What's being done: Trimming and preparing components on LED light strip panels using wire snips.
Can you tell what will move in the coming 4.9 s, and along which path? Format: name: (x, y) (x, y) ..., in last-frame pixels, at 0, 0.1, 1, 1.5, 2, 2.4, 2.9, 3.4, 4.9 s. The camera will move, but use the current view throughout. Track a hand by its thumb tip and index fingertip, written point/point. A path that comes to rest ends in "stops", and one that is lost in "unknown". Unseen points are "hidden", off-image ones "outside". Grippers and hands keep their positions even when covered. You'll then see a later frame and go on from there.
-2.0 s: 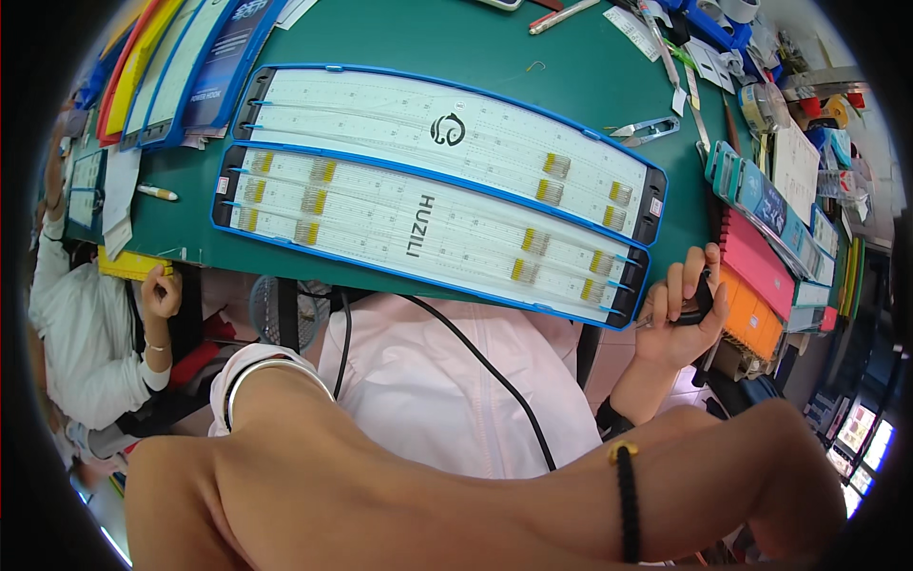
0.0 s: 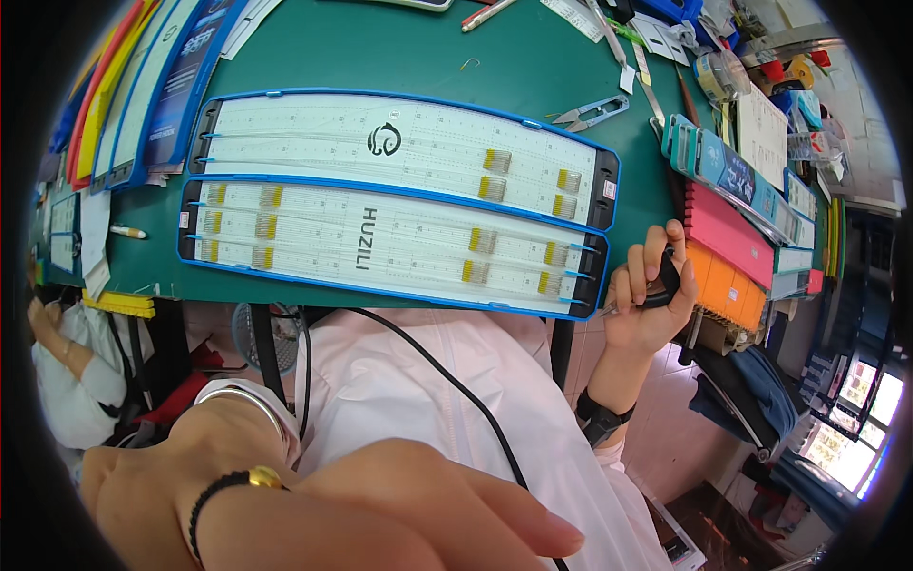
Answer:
black-handled pliers: hidden hidden hidden (666, 281) (664, 282) (662, 280) (658, 274) (660, 273) (581, 174)

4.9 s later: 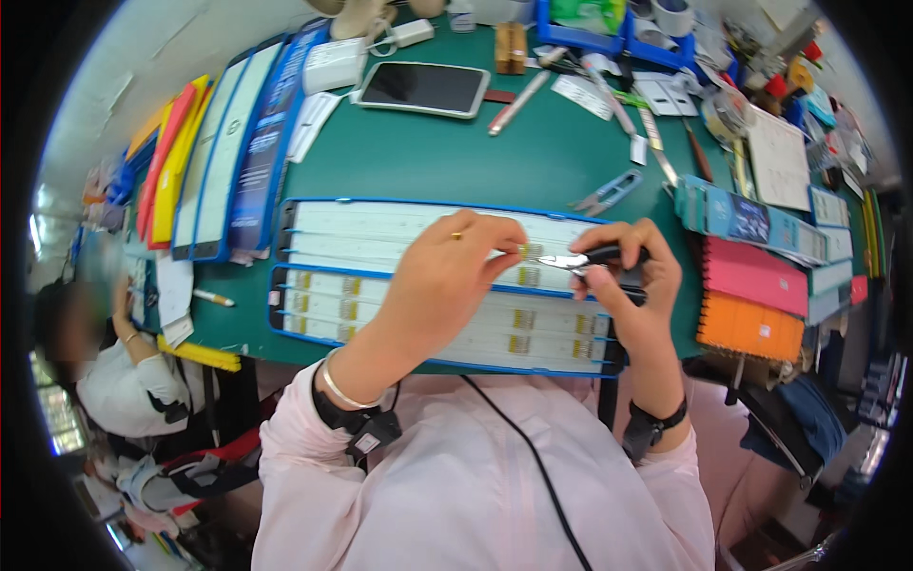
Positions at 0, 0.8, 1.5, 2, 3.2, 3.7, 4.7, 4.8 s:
left hand: (503, 256)/(508, 235) (492, 307)/(507, 232) (519, 330)/(508, 276) (520, 325)/(509, 272) (514, 312)/(499, 266) (512, 314)/(498, 266) (505, 310)/(494, 275) (505, 309)/(494, 274)
right hand: (588, 269)/(625, 262) (584, 256)/(619, 244) (590, 263)/(619, 255) (591, 262)/(618, 252) (590, 275)/(617, 261) stops

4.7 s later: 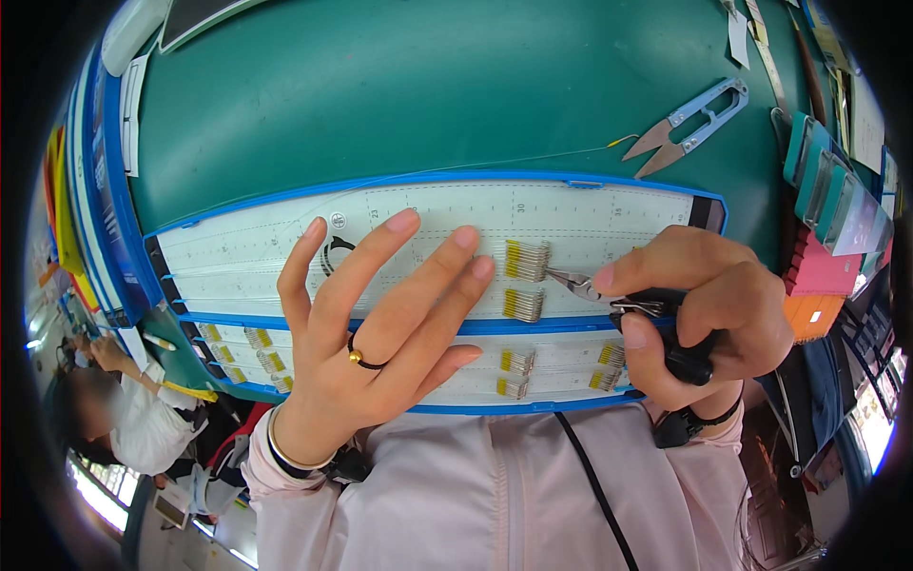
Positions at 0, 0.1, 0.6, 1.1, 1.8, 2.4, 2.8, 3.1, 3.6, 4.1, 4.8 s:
left hand: (482, 350)/(458, 270) (482, 349)/(458, 269) (483, 341)/(470, 266) (488, 339)/(475, 264) (483, 352)/(463, 272) (483, 343)/(474, 269) (480, 338)/(474, 268) (480, 338)/(472, 267) (474, 337)/(457, 265) (485, 343)/(468, 260) (481, 337)/(476, 262)
right hand: (627, 318)/(687, 329) (628, 314)/(687, 320) (629, 310)/(686, 321) (632, 310)/(685, 320) (622, 314)/(687, 312) (636, 308)/(690, 317) (643, 306)/(693, 317) (633, 300)/(685, 314) (635, 297)/(690, 309) (645, 297)/(705, 299) (653, 299)/(704, 307)

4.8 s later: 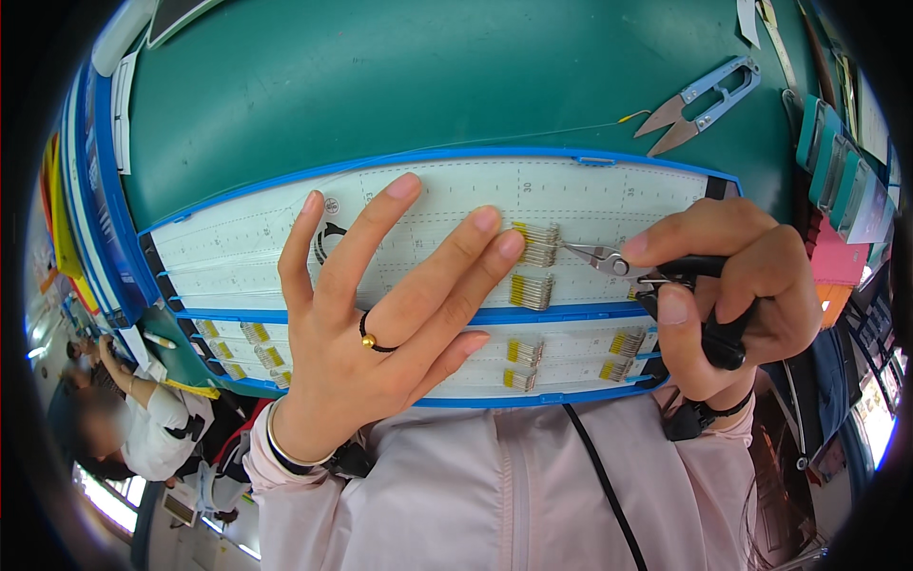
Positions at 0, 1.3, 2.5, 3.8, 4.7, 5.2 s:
left hand: (487, 328)/(480, 248) (488, 331)/(467, 244) (496, 342)/(491, 260) (478, 339)/(473, 268) (478, 329)/(477, 277) (493, 338)/(468, 263)
right hand: (670, 287)/(724, 295) (658, 287)/(713, 295) (670, 283)/(725, 295) (654, 287)/(718, 291) (647, 300)/(712, 299) (653, 291)/(718, 295)

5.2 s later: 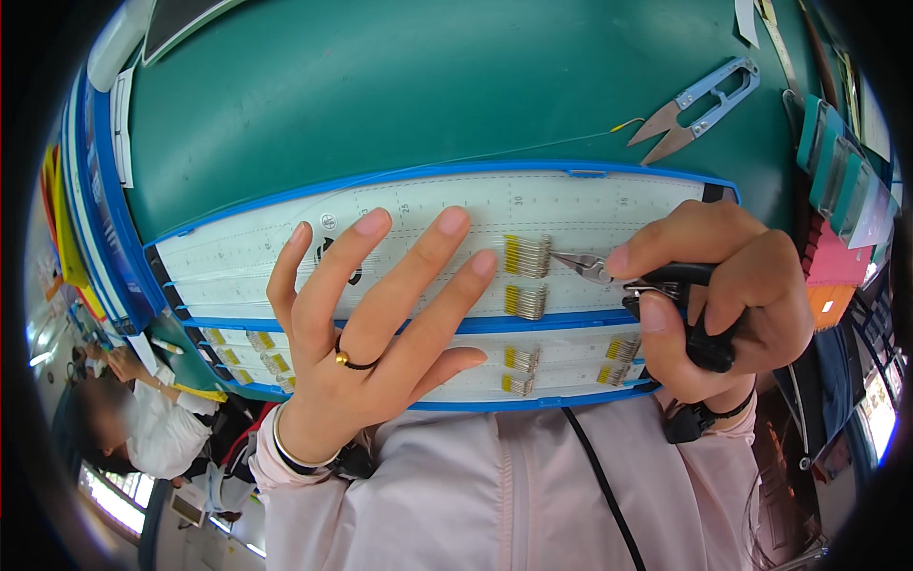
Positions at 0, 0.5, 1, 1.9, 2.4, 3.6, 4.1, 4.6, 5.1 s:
right hand: (646, 301)/(711, 306) (651, 300)/(716, 299) (659, 288)/(717, 301) (645, 301)/(713, 292) (661, 284)/(719, 294) (654, 292)/(732, 286) (654, 289)/(719, 292) (644, 287)/(709, 296) (646, 292)/(717, 290)

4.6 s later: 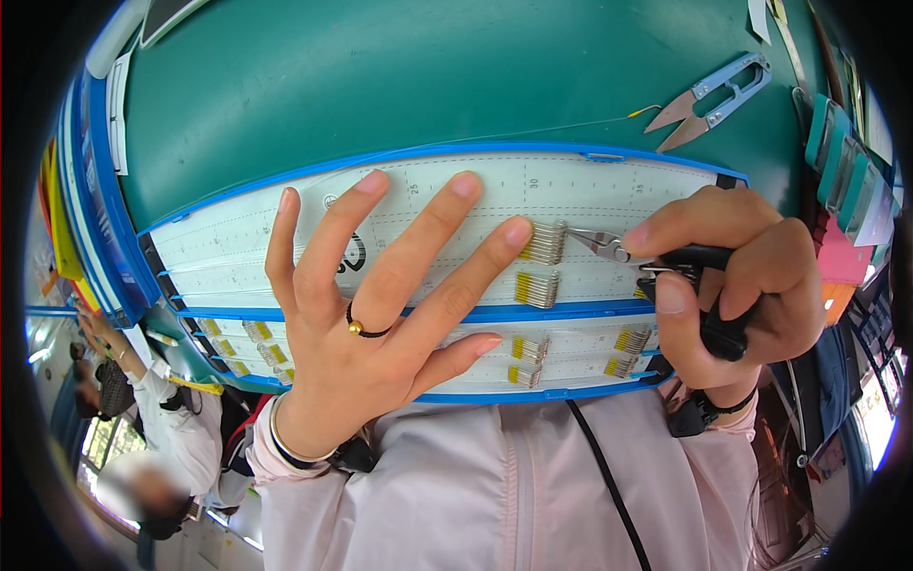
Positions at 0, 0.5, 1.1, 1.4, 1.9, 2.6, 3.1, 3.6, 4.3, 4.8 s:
black-handled pliers: (659, 261) (665, 262) (666, 255) (669, 258) (673, 261) (671, 290) (660, 290) (661, 282) (663, 274) (668, 264)
right hand: (660, 278)/(725, 289) (661, 284)/(733, 284) (665, 273)/(738, 275) (669, 281)/(737, 278) (679, 271)/(744, 283) (680, 298)/(746, 295) (667, 304)/(726, 312) (665, 296)/(726, 304) (668, 286)/(731, 296) (671, 278)/(738, 285)

